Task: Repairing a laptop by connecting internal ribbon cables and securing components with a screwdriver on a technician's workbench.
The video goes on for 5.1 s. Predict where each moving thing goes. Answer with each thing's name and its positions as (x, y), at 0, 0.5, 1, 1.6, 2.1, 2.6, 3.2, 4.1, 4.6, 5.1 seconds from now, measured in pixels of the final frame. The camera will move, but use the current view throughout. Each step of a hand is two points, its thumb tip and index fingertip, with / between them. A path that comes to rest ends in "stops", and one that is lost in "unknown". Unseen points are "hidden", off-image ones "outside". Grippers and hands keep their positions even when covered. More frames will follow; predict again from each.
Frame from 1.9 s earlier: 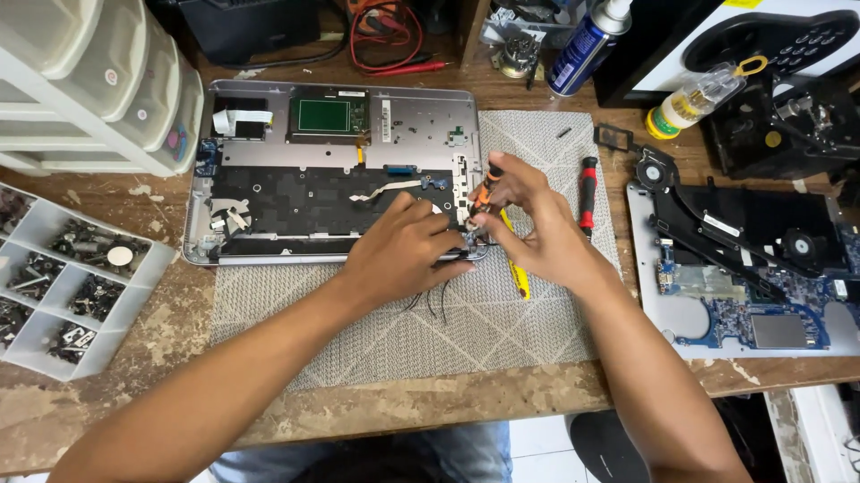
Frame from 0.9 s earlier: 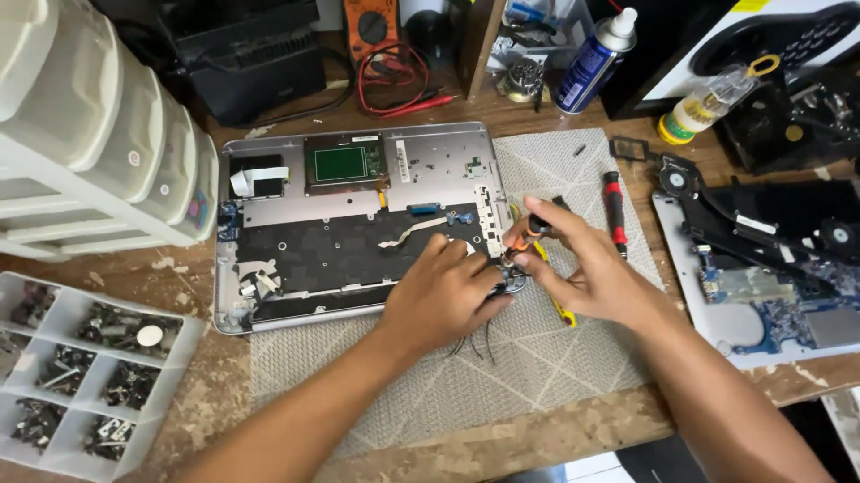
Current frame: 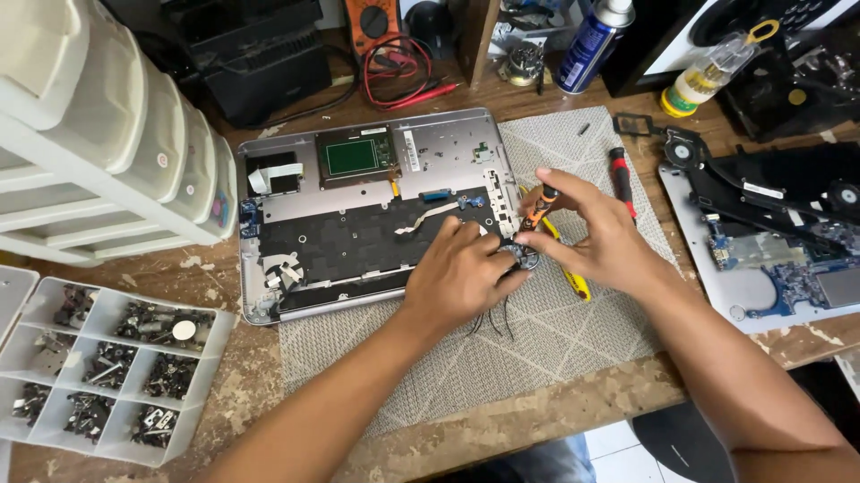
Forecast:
right hand: (526, 235)/(535, 163) (522, 237)/(523, 171) (533, 231)/(541, 168) (530, 244)/(532, 180) (530, 238)/(529, 172) (536, 238)/(539, 166) (531, 236)/(538, 161) (536, 236)/(530, 176) (527, 234)/(526, 170) (532, 234)/(540, 163)

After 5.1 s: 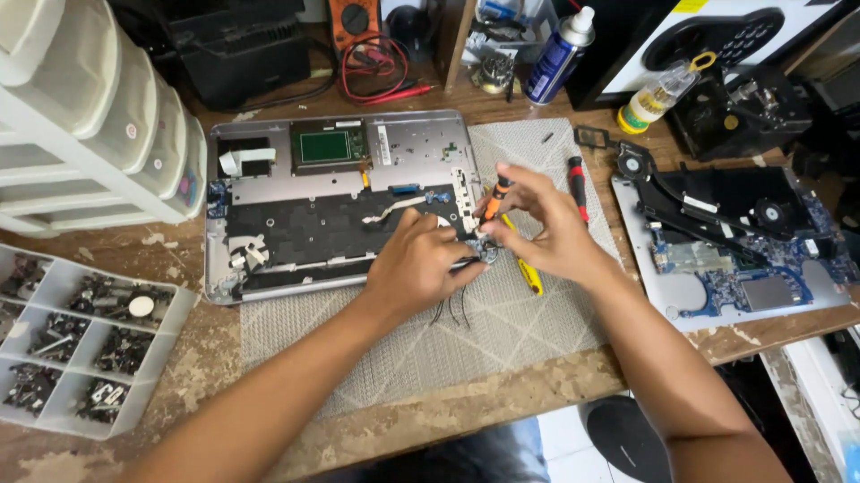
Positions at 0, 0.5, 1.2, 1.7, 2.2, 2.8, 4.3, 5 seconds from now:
orange and black precision screwdriver: (492, 205) (488, 211) (509, 186) (524, 167) (520, 169) (515, 171) (524, 167) (524, 167)
left hand: (482, 268)/(468, 260) (482, 267)/(469, 257) (484, 260)/(466, 257) (448, 217)/(458, 215) (451, 224)/(456, 218) (457, 229)/(460, 229) (405, 212)/(406, 218) (412, 219)/(414, 219)
right hand: (490, 230)/(498, 163) (484, 230)/(494, 164) (500, 209)/(529, 137) (517, 184)/(564, 119) (515, 184)/(553, 125) (509, 187)/(546, 128) (510, 186)/(558, 122) (511, 185)/(559, 120)

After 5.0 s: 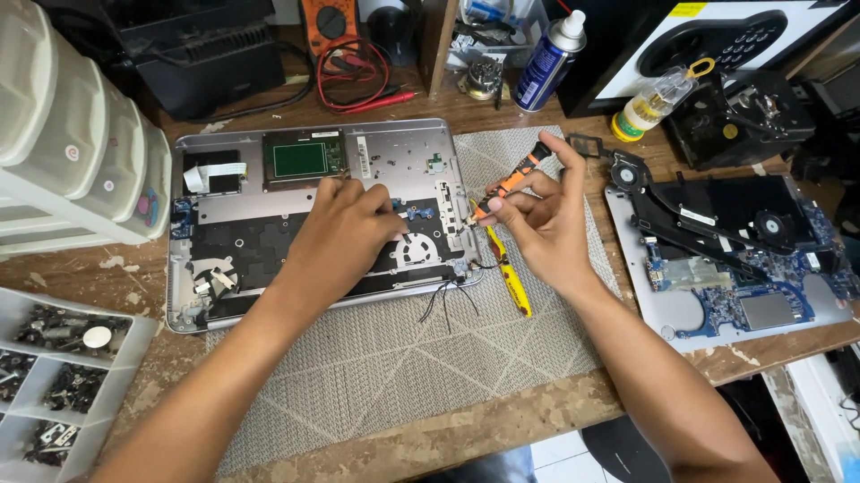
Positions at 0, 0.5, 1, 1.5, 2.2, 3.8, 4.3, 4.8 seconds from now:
left hand: (393, 235)/(395, 236) (387, 228)/(391, 226) (385, 228)/(387, 226) (387, 229)/(388, 226) (389, 230)/(384, 232) (443, 238)/(443, 237) unknown

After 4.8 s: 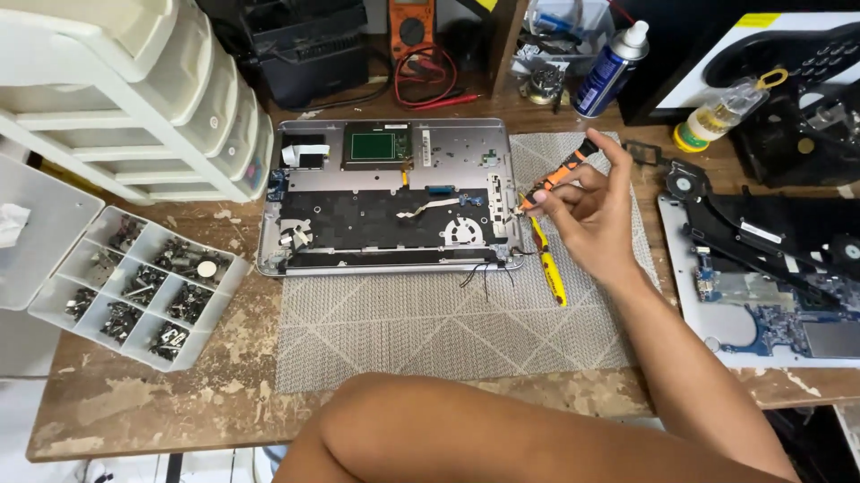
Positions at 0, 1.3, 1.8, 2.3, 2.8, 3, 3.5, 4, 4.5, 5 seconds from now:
orange and black precision screwdriver: (558, 176) (554, 177) (543, 185) (536, 191) (536, 191) (537, 191) (534, 194) (535, 194) (540, 192) (544, 194)
left hand: (773, 327)/(778, 325) outside (466, 210)/(468, 208) (444, 214)/(447, 207) (442, 211)/(441, 213) (441, 212)/(446, 214) (453, 221)/(457, 221) (459, 219)/(461, 219) (469, 226)/(472, 227) (478, 240)/(488, 241)
right hand: (543, 195)/(593, 131) (535, 197)/(587, 135) (528, 205)/(575, 142) (529, 212)/(565, 152) stops

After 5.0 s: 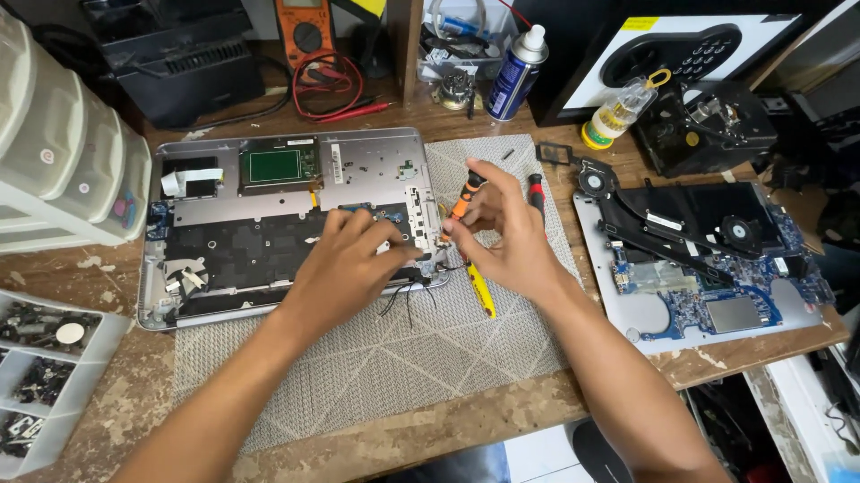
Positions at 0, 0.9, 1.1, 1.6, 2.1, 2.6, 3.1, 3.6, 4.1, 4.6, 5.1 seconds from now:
orange and black precision screwdriver: (460, 208) (447, 220) (461, 207) (465, 203) (465, 203) (469, 205) (472, 211) (464, 202) (463, 203) (502, 226) (467, 244)
left hand: (400, 261)/(410, 261) (415, 284)/(389, 296) (414, 280)/(401, 288) (417, 271)/(419, 268) (417, 269)/(426, 268) (418, 269)/(418, 266) (418, 269)/(417, 268) (419, 271)/(419, 268) (417, 270)/(420, 268) (408, 282)/(420, 279) (405, 282)/(418, 279)
right hand: (451, 225)/(471, 161) (441, 233)/(454, 179) (451, 220)/(470, 168) (455, 211)/(475, 164) (460, 208)/(480, 164) (456, 213)/(481, 168) (457, 221)/(482, 180) (453, 209)/(466, 168) (454, 206)/(460, 168) (488, 229)/(478, 191) (522, 176)/(505, 152)

